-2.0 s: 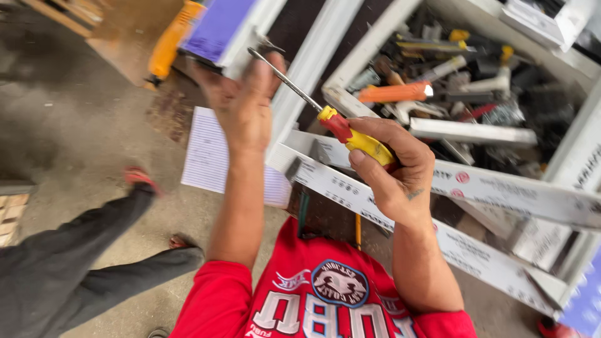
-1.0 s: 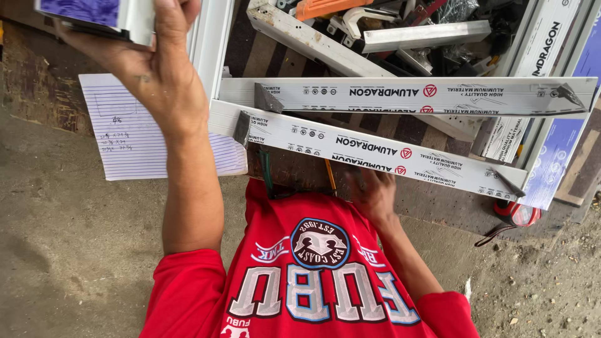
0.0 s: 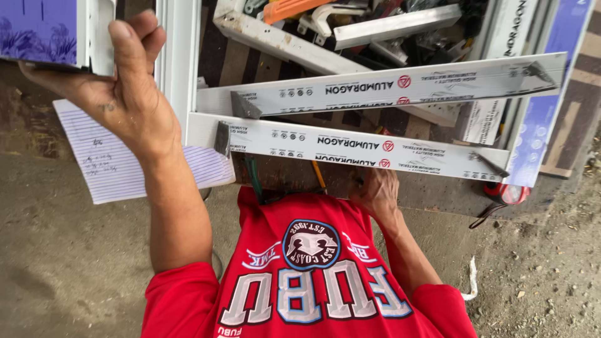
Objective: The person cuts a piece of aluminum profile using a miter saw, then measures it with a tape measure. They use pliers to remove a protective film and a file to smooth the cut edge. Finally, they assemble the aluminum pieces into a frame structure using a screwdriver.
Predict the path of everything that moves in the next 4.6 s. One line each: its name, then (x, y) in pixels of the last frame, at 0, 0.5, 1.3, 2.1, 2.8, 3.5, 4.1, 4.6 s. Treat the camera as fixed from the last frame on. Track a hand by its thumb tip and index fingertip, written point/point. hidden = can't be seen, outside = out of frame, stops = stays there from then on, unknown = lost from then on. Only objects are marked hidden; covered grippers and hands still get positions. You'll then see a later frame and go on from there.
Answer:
long aluminum profile with purple film: (52, 32) outside outside outside outside outside outside outside
left hand: (112, 31)/(6, 38) (172, 33)/(100, 19) (189, 70)/(149, 64) (98, 55)/(46, 49) (143, 64)/(104, 62) (160, 71)/(111, 64) (160, 72)/(95, 64) (90, 20)/outside
right hand: (355, 181)/(358, 164) (322, 164)/(323, 149) (355, 178)/(373, 150) (352, 175)/(362, 153) outside outside outside outside

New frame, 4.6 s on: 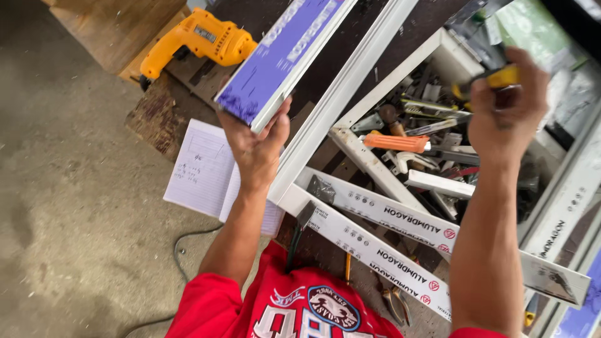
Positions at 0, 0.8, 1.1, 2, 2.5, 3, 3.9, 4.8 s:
long aluminum profile with purple film: (286, 56) (273, 58) (266, 52) hidden hidden (257, 56) (261, 24) (244, 37)
black and yellow screwdriver: (486, 83) (359, 126) (355, 128) (358, 121) (335, 119) (351, 118) (349, 107) (320, 96)
pliers with black and yellow handles: (394, 302) (394, 302) (394, 302) (394, 302) (395, 302) (409, 223) (409, 188) (407, 183)
left hand: (284, 116)/(236, 85) (314, 104)/(249, 61) (318, 108)/(248, 55) (290, 98)/(222, 55) (284, 100)/(261, 72) (311, 103)/(243, 45) (308, 87)/(242, 35) (283, 73)/(244, 43)
right hand: (480, 88)/(511, 57) (381, 161)/(403, 136) (374, 166)/(396, 141) (428, 257)/(455, 219) (381, 307)/(402, 294) (395, 231)/(436, 213) (394, 213)/(453, 183) (402, 193)/(452, 164)

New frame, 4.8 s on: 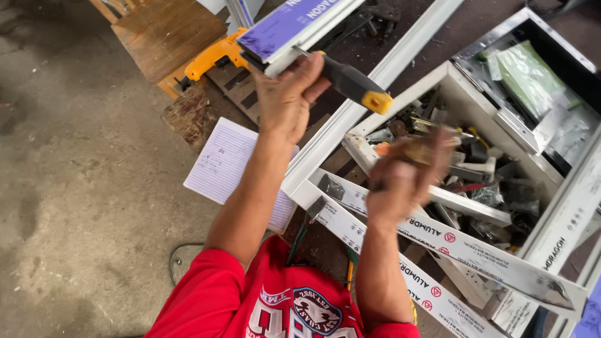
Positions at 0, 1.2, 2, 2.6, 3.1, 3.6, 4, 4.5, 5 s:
long aluminum profile with purple film: (293, 26) (290, 41) (284, 42) (280, 37) stops
black and yellow screwdriver: (347, 81) (359, 83) (361, 81) (362, 73) (364, 72) (362, 72) (361, 74) (362, 76) (358, 73)
pliers with black and yellow handles: (418, 153) (444, 85) (451, 125) (408, 108) (410, 106) (432, 94) (431, 95) (441, 126) (429, 105)
left hand: (321, 56)/(291, 34) (335, 68)/(288, 31) (330, 67)/(279, 36) (329, 61)/(277, 31) (329, 60)/(281, 30) (327, 62)/(279, 32) (328, 64)/(280, 33) (327, 65)/(276, 33) (323, 59)/(280, 32)
right hand: (413, 160)/(457, 136) (385, 87)/(469, 83) (423, 135)/(482, 121) (380, 121)/(436, 101) (383, 118)/(440, 100) (385, 97)/(466, 97) (383, 98)/(464, 98) (408, 127)/(477, 125) (393, 106)/(466, 104)

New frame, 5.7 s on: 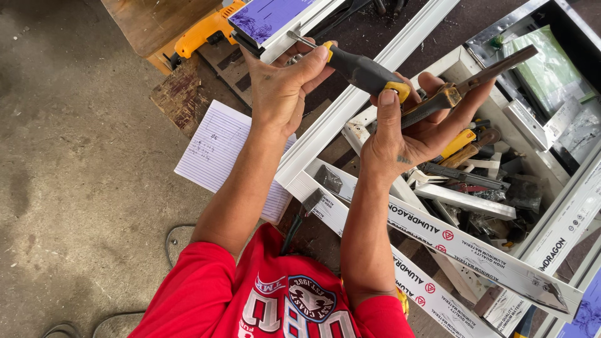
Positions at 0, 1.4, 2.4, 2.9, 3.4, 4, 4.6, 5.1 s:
long aluminum profile with purple film: (276, 20) (270, 10) (281, 20) (277, 17) (284, 14) (286, 13) (283, 18) (283, 18)
black and yellow screwdriver: (357, 69) (335, 62) (354, 77) (349, 73) (359, 75) stops
pliers with black and yellow handles: (449, 95) (420, 137) (449, 106) (436, 96) (402, 145) (477, 161) (490, 153) (488, 140)
left hand: (320, 56)/(271, 18) (303, 38)/(272, 10) (317, 57)/(277, 14) (315, 56)/(272, 15) (314, 53)/(278, 14) (325, 53)/(284, 9) (322, 55)/(279, 10) (320, 56)/(278, 14)
right hand: (392, 93)/(484, 95) (383, 145)/(447, 133) (391, 101)/(488, 106) (379, 100)/(476, 88) (395, 155)/(450, 137) (431, 157)/(514, 160) (452, 148)/(531, 156) (450, 135)/(527, 141)

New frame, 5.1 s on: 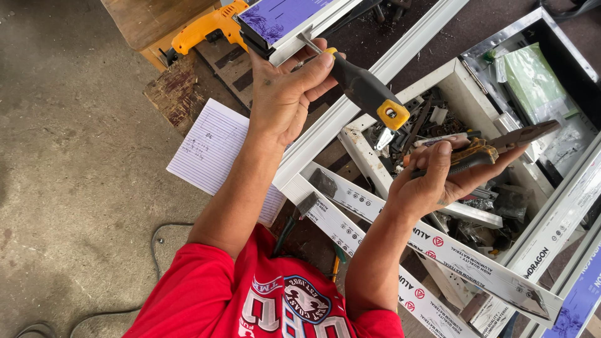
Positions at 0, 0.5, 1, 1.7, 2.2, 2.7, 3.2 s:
black and yellow screwdriver: (361, 85) (359, 84) (357, 82) (354, 80) (357, 79) (360, 79) (337, 72)
pliers with black and yellow handles: (483, 152) (474, 138) (477, 113) (481, 125) (560, 279) (566, 248) (430, 155)
left hand: (324, 62)/(284, 17) (325, 62)/(285, 20) (323, 62)/(282, 19) (319, 58)/(287, 21) (320, 57)/(284, 17) (322, 57)/(286, 20) (309, 46)/(287, 16)
right hand: (446, 145)/(519, 154) (428, 130)/(512, 135) (412, 106)/(526, 113) (424, 118)/(541, 127) outside/(577, 280) (596, 260)/(591, 261) (377, 156)/(433, 150)

